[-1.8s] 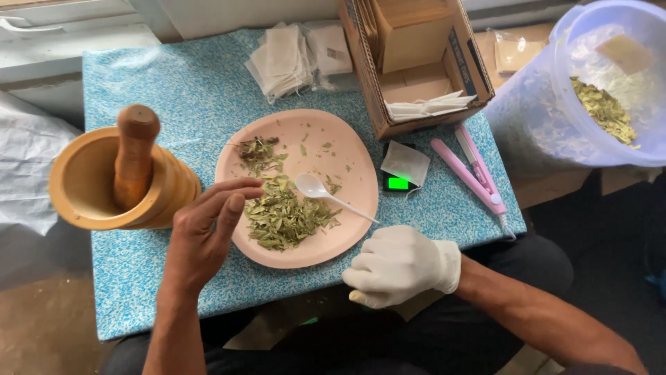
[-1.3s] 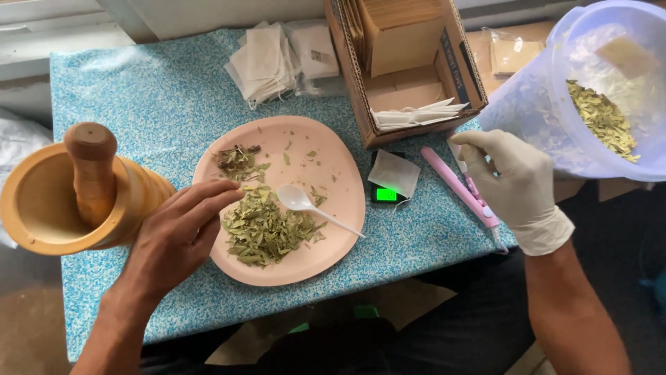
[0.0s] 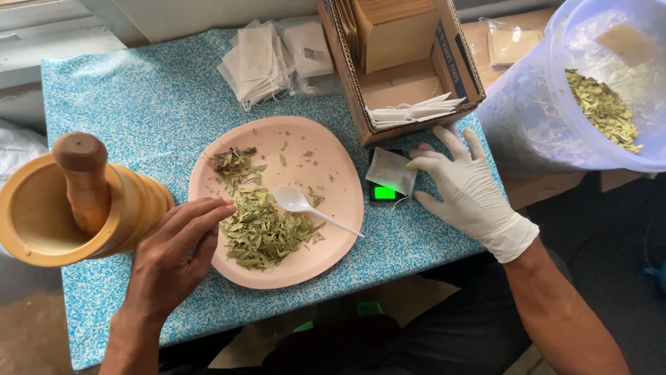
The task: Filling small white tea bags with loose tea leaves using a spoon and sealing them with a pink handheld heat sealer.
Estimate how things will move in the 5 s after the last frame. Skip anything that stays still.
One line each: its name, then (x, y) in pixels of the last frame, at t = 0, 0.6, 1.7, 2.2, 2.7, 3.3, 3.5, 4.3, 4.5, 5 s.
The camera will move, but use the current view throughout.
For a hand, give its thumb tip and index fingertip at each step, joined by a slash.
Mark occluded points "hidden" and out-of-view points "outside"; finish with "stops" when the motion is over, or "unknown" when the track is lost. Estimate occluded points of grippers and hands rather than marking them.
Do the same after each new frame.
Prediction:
small white tea bag: (391, 171) (392, 172) (329, 241) (243, 236) (251, 235) (249, 238) (240, 243) (241, 256) (243, 254) (200, 238)
left hand: (216, 225)/(233, 208) (219, 224)/(235, 208) (269, 272)/(257, 195) (244, 249)/(271, 243) (247, 242)/(270, 236) (262, 241)/(265, 231) (254, 261)/(239, 219) (240, 254)/(257, 235) (247, 265)/(249, 224) (203, 239)/(205, 219)
right hand: (421, 191)/(414, 167) (417, 193)/(413, 173) (358, 197)/(355, 190) (271, 233)/(256, 198) (277, 215)/(279, 202) (264, 214)/(253, 214) (249, 236)/(250, 225) (274, 257)/(249, 236) (269, 243)/(252, 240) (319, 219)/(327, 204)

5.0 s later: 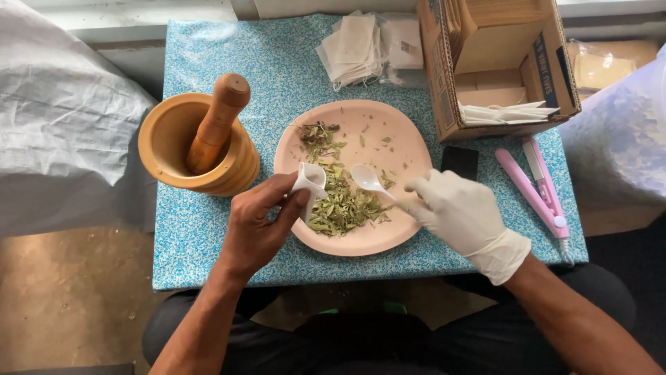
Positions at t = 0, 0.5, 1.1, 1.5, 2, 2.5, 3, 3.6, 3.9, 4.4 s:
small white tea bag: (309, 187) (302, 183) (297, 179) (313, 184) (327, 197) (336, 204) (333, 203) (313, 191) (290, 180) (288, 182)
white plastic spoon: (383, 191) (379, 162) (363, 175) (375, 173) (387, 166) (372, 177) (369, 162) (364, 143) (368, 151) (339, 160)
left hand: (305, 191)/(312, 173) (296, 191)/(302, 171) (289, 186)/(294, 168) (307, 189)/(310, 175) (324, 207)/(326, 184) (341, 231)/(334, 178) (337, 229)/(339, 171) (323, 206)/(327, 160) (309, 193)/(306, 142) (306, 198)/(304, 149)
right hand: (398, 198)/(407, 186) (399, 167)/(411, 161) (382, 167)/(386, 167) (400, 168)/(395, 164) (421, 161)/(416, 153) (402, 162)/(405, 156) (399, 141)/(392, 174) (408, 136)/(403, 127) (395, 146)/(394, 143) (363, 150)/(359, 152)

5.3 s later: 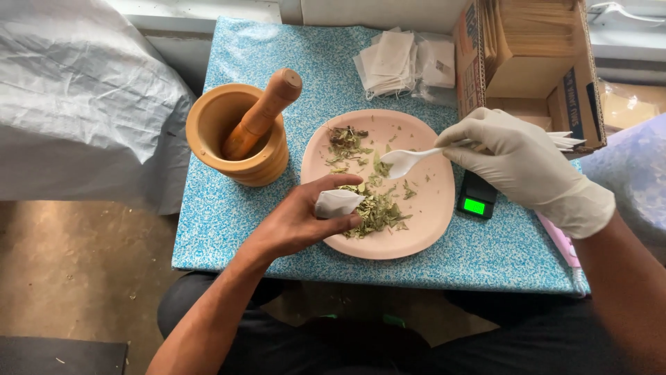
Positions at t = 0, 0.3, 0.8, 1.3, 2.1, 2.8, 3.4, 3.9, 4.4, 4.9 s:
small white tea bag: (337, 203) (344, 207) (346, 206) (350, 201) (357, 196) (362, 199) (352, 184) (357, 198) (380, 264) (525, 185)
white plastic spoon: (418, 156) (400, 170) (394, 169) (386, 175) (392, 179) (388, 188) (418, 181) (401, 198) stops
left hand: (360, 222)/(364, 184) (364, 227)/(364, 203) (363, 229)/(364, 207) (357, 225)/(364, 208) (353, 222)/(371, 187) (356, 220)/(374, 196) (358, 204)/(369, 192) (369, 222)/(377, 208) (377, 278)/(361, 278) (347, 202)/(356, 169)
right hand: (446, 156)/(436, 146) (429, 165)/(417, 159) (423, 164)/(413, 161) (421, 153)/(418, 163) (431, 157)/(414, 165) (416, 164)/(414, 180) (446, 188)/(440, 176) (424, 217)/(420, 202) (389, 282)/(388, 256) (532, 191)/(531, 183)

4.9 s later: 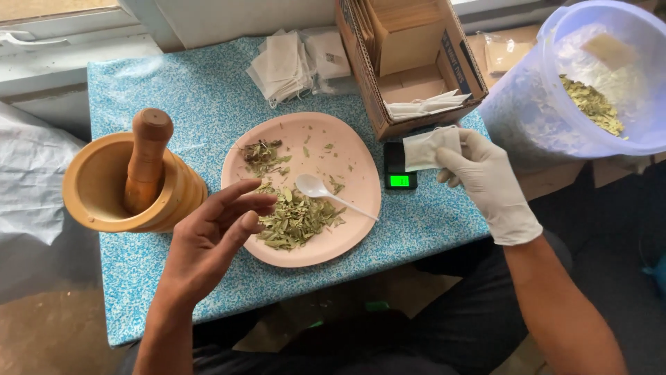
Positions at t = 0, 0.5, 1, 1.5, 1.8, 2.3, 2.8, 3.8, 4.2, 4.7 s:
small white tea bag: (430, 149) (416, 151) (418, 158) (418, 158) (418, 158) (418, 158) (418, 158) (363, 197) (315, 217) (309, 200)
pink handheld heat sealer: (461, 166) (461, 166) (461, 166) (475, 160) (480, 157) (462, 159) stops
left hand: (257, 220)/(261, 183) (259, 222)/(263, 186) (255, 222)/(263, 193) (246, 211)/(252, 189) (247, 210)/(254, 190) (247, 209)/(255, 190) (249, 210)/(260, 193) (303, 236)/(294, 181) (302, 227)/(302, 217) (291, 207)/(295, 198)
right hand: (435, 153)/(434, 145) (430, 147)/(440, 152) (465, 144)/(466, 120) (466, 179)/(492, 140) (468, 181)/(488, 144) (486, 163)/(495, 146) (453, 169)/(459, 167) (376, 183)/(344, 152) (315, 212)/(273, 168) (311, 192)/(303, 188)

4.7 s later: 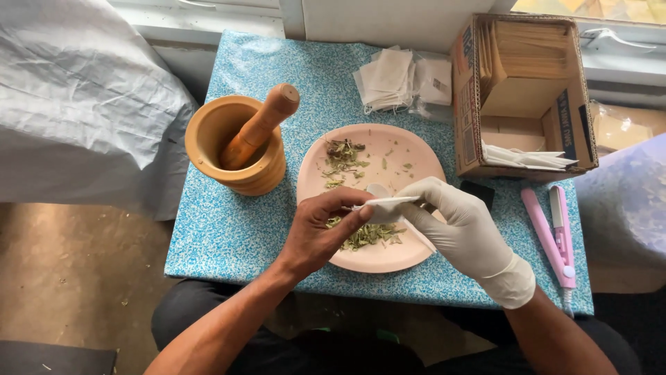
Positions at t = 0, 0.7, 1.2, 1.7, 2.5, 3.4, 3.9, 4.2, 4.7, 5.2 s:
small white tea bag: (384, 209) (384, 207) (387, 211) (346, 192) (370, 203) (385, 223) (385, 223) (385, 224) (378, 204) (382, 209)
pink handheld heat sealer: (552, 235) (552, 235) (552, 235) (552, 235) (550, 255) (423, 222) (423, 218) (421, 215) (410, 198) (417, 197)
left hand: (371, 211)/(376, 203) (362, 200)/(371, 189) (387, 232)/(392, 211) (351, 216)/(356, 198) (365, 221)/(368, 185) (382, 240)/(375, 172) (383, 238)/(378, 174) (383, 237)/(377, 173) (370, 216)/(363, 160) (366, 211)/(372, 192)
right hand: (393, 203)/(386, 197) (396, 205)/(397, 198) (401, 213)/(401, 208) (557, 236)/(590, 228) (545, 279)/(544, 238) (431, 245)/(420, 211) (429, 241)/(420, 208) (426, 236)/(416, 206) (415, 219)/(408, 190) (420, 219)/(413, 190)

